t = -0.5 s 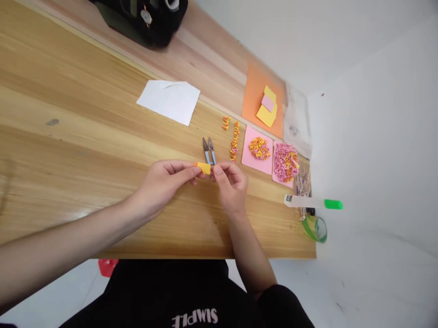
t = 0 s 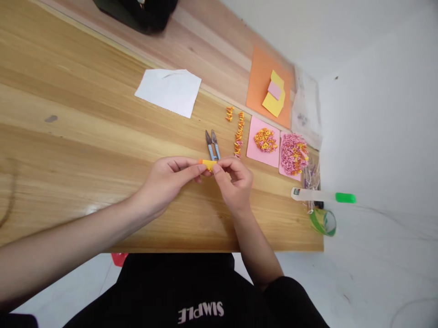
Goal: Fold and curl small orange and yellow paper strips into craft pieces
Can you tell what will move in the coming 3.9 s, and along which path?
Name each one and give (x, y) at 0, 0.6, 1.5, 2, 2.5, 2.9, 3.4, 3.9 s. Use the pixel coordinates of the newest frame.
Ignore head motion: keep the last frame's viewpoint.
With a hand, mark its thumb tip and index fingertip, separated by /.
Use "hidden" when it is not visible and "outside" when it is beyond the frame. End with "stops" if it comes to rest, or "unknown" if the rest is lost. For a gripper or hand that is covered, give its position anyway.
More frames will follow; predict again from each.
left hand: (208, 168)/(208, 170) (212, 169)/(208, 171) (221, 179)/(210, 172) (217, 175)/(211, 170) (212, 173)/(209, 169) stops

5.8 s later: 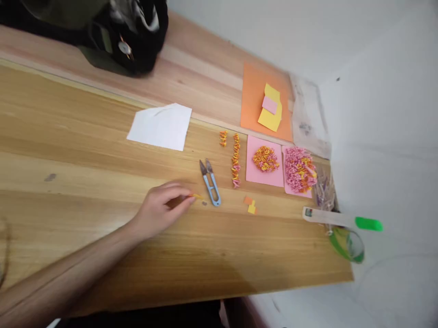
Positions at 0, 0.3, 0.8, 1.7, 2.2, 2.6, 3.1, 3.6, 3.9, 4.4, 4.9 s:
left hand: (194, 195)/(195, 198) (197, 193)/(198, 193) (197, 196)/(198, 195) (198, 197)/(197, 193) (201, 199)/(199, 200) (202, 200)/(198, 199) (202, 202)/(199, 198) (202, 201)/(197, 198) (203, 201)/(195, 198) (204, 205)/(196, 199) (201, 202)/(196, 199)

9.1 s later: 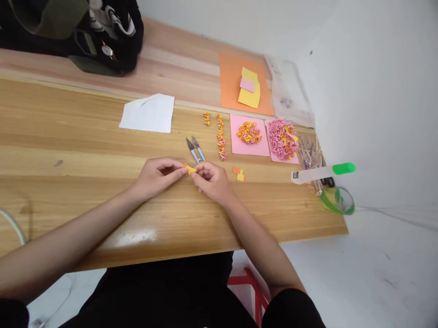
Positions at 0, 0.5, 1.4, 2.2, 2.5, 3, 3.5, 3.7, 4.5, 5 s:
small yellow and orange paper strip: (191, 169) (190, 171) (178, 167) (168, 140) (172, 140) (174, 141) (188, 152) (190, 153) (191, 158) (187, 154)
left hand: (190, 170)/(188, 172) (191, 171)/(186, 173) (180, 167)/(176, 172) (167, 144)/(167, 146) (169, 137)/(171, 142) (172, 140)/(172, 146) (189, 151)/(185, 154) (190, 154)/(187, 157) (189, 157)/(190, 165) (188, 154)/(188, 159)
right hand: (190, 174)/(193, 176) (187, 176)/(191, 175) (210, 162)/(206, 170) (205, 146)/(203, 153) (200, 145)/(195, 153) (195, 151)/(187, 159) (184, 157)/(185, 161) (188, 156)/(188, 162) (190, 159)/(190, 169) (189, 157)/(188, 157)

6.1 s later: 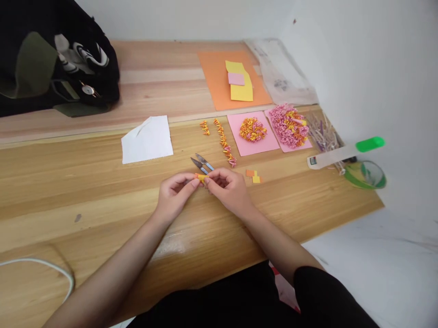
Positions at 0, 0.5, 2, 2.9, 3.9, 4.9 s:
left hand: (200, 180)/(200, 181) (201, 178)/(201, 183) (206, 180)/(201, 181) (202, 180)/(203, 191) (205, 185)/(200, 197) (205, 186)/(202, 198)

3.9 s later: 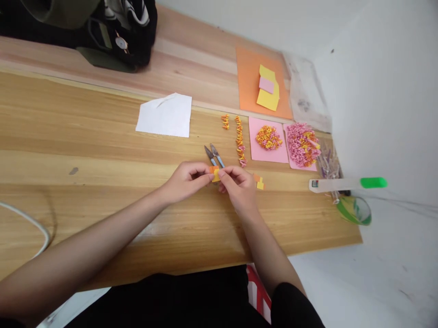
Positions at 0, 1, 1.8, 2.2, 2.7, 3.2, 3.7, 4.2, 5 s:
left hand: (216, 176)/(207, 186) (216, 177)/(208, 187) (213, 171)/(208, 182) (215, 172)/(209, 183) (215, 173)/(209, 183) (214, 172)/(210, 182) (213, 169)/(208, 180) (214, 173)/(208, 183) (222, 185)/(213, 188)
right hand: (217, 170)/(217, 177) (214, 171)/(216, 174) (212, 174)/(214, 181) (212, 174)/(215, 182) (212, 176)/(216, 181) (211, 174)/(215, 183) (213, 181)/(214, 181) (213, 172)/(216, 180) (217, 168)/(219, 179)

